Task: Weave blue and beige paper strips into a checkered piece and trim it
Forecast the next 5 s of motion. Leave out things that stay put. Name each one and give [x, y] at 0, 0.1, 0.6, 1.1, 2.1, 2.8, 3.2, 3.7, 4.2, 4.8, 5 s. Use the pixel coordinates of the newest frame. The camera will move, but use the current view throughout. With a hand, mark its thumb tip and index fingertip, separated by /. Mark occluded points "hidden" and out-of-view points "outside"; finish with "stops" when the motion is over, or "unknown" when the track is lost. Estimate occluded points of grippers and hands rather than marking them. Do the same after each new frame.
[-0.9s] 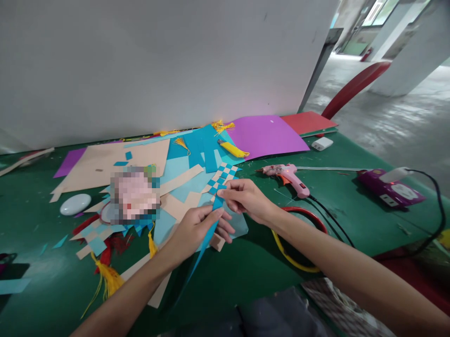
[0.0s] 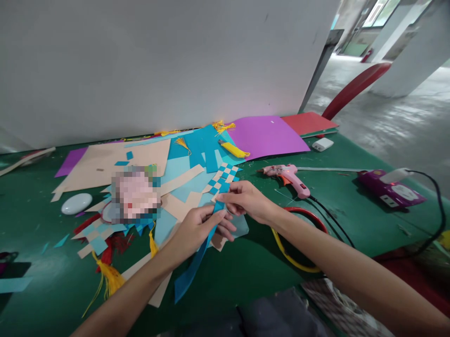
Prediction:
right hand: [216, 198]/[229, 205] [217, 196]/[229, 205] [217, 195]/[232, 203] [218, 193]/[232, 201] [215, 209]/[230, 208] [217, 201]/[233, 206] [216, 200]/[233, 207] [215, 201]/[231, 207] [219, 194]/[233, 204] [221, 193]/[224, 200] [223, 189]/[225, 196]

